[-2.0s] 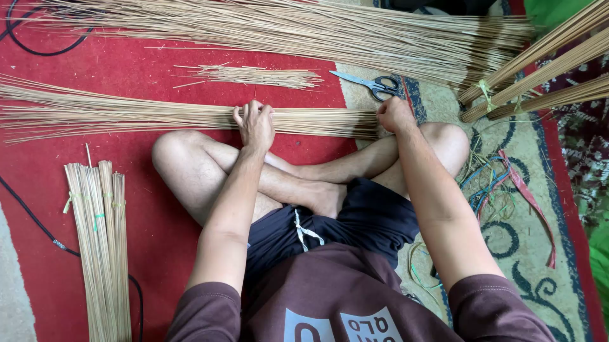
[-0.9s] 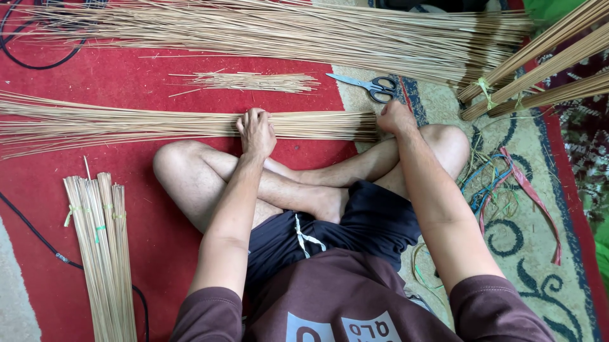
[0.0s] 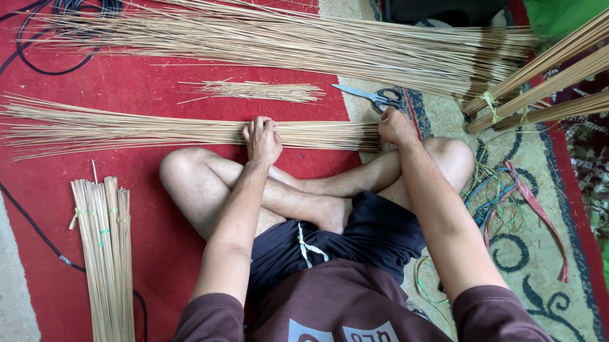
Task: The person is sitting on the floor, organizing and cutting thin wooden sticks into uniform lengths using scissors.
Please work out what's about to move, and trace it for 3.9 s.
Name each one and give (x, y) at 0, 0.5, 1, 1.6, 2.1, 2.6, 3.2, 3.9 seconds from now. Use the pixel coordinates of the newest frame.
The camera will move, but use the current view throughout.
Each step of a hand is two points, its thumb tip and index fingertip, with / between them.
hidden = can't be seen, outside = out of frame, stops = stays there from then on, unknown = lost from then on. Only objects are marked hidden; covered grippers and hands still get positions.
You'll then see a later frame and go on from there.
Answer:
long thin wooden stick: hidden hidden (311, 62) (302, 62) (261, 116) (248, 135) (226, 137) (211, 135)
left hand: (277, 135)/(276, 127) (281, 101)/(282, 93) (286, 66)/(286, 61) (296, 67)/(294, 61) (267, 118)/(267, 116) (298, 133)/(299, 131) (294, 135)/(293, 132) (290, 138)/(290, 135)
right hand: (383, 124)/(383, 121) (358, 102)/(361, 99) (339, 80)/(344, 74) (337, 68)/(337, 57) (348, 112)/(352, 110) (339, 130)/(342, 128) (350, 134)/(354, 133) (364, 135)/(367, 135)

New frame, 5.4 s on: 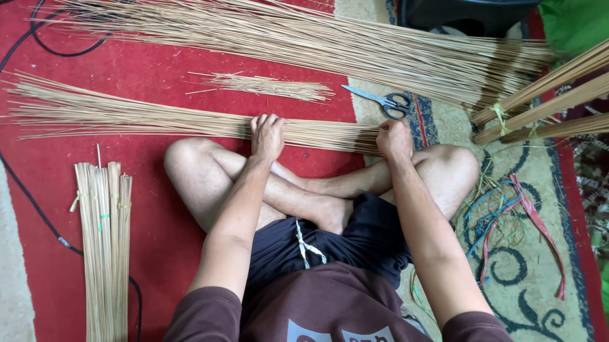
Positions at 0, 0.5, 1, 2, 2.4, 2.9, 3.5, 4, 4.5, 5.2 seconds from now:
left hand: (281, 127)/(287, 123) (278, 124)/(285, 117) (274, 122)/(282, 118) (279, 129)/(277, 114) (274, 124)/(263, 108) (278, 124)/(267, 114) (281, 126)/(275, 116) (285, 136)/(279, 124) (319, 106)/(316, 103) (315, 93)/(315, 90)
right hand: (382, 130)/(380, 129) (396, 128)/(391, 123) (395, 133)/(391, 127) (382, 128)/(375, 123) (366, 131)/(370, 123) (391, 118)/(388, 114) (401, 110)/(389, 119) (377, 120)/(381, 124) (360, 123)/(369, 124) (357, 90)/(361, 89)

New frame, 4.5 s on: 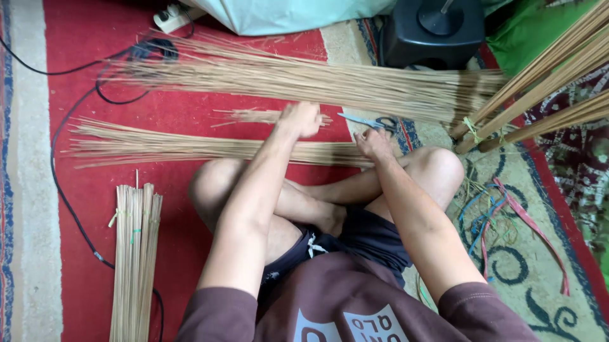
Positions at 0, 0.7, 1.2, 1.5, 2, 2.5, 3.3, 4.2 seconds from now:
long thin wooden stick: hidden hidden hidden hidden (303, 77) (267, 102) (237, 104) (215, 119)
left hand: (318, 120)/(316, 119) (315, 111)/(315, 108) (314, 92)/(315, 83) (313, 94)/(313, 85) (324, 92)/(328, 72) (318, 108)/(318, 106) (329, 123)/(329, 123) (317, 133)/(318, 137)
right hand: (355, 133)/(364, 135) (351, 107)/(355, 107) (343, 71)/(346, 68) (340, 71)/(342, 70) (341, 85)/(341, 86) (365, 112)/(365, 110) (347, 125)/(346, 124) (370, 135)/(368, 137)

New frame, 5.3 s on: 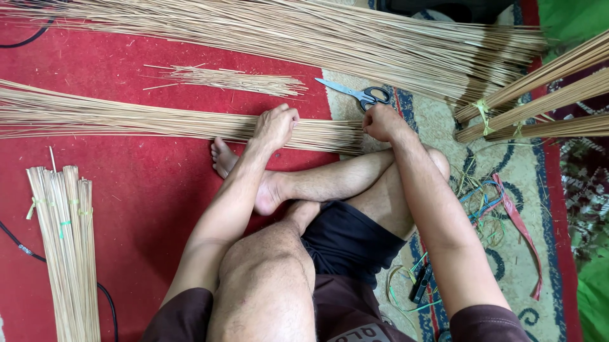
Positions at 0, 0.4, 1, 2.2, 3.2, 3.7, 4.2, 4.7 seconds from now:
left hand: (293, 123)/(293, 124) (293, 125)/(294, 123) (296, 130)/(298, 121) (296, 131)/(298, 125) (312, 140)/(315, 133) stops

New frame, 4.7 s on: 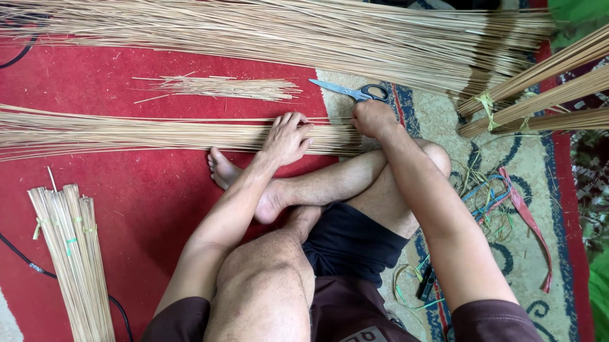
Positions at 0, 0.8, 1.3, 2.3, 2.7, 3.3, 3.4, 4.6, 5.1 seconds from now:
long thin wooden stick: hidden hidden hidden hidden hidden hidden hidden (223, 134) (204, 127)
left hand: (309, 142)/(310, 129) (308, 139)/(306, 119) (306, 141)/(307, 124) (302, 92)/(299, 79) (297, 74)/(291, 49) (299, 69)/(295, 47) (301, 66)/(298, 49) (315, 128)/(313, 128) (312, 130)/(314, 123)
right hand: (355, 122)/(359, 122) (361, 118)/(359, 118) (365, 123)/(360, 126) (352, 87)/(354, 81) (342, 78)/(336, 64) (347, 67)/(343, 62) (347, 65)/(344, 63) (330, 129)/(328, 128) (329, 125)/(328, 123)

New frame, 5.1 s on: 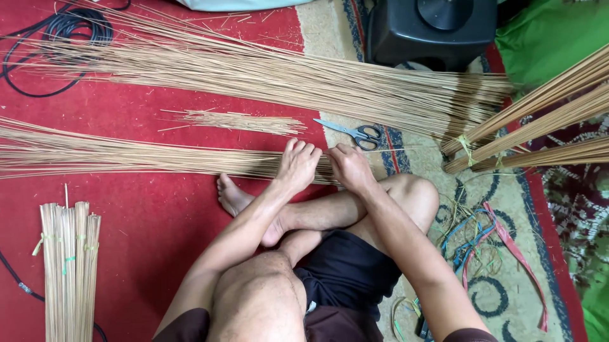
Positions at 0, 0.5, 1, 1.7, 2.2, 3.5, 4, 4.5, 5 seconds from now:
long thin wooden stick: (209, 152) (191, 128) (184, 121) (174, 145) hidden hidden hidden (182, 129) (191, 166)
left hand: (313, 161)/(315, 154) (304, 154)/(301, 149) (293, 137)/(292, 133) (293, 168)/(297, 156) (292, 168)/(297, 157) (293, 161)/(294, 160) (292, 153)/(291, 151) (300, 131)/(294, 134) (298, 144)/(294, 152)
right hand: (330, 158)/(329, 155) (335, 156)/(333, 153) (364, 147)/(363, 143) (345, 168)/(343, 166) (350, 167)/(348, 164) (355, 168)/(358, 165) (354, 160)/(351, 147) (377, 128)/(378, 120) (365, 128)/(374, 117)

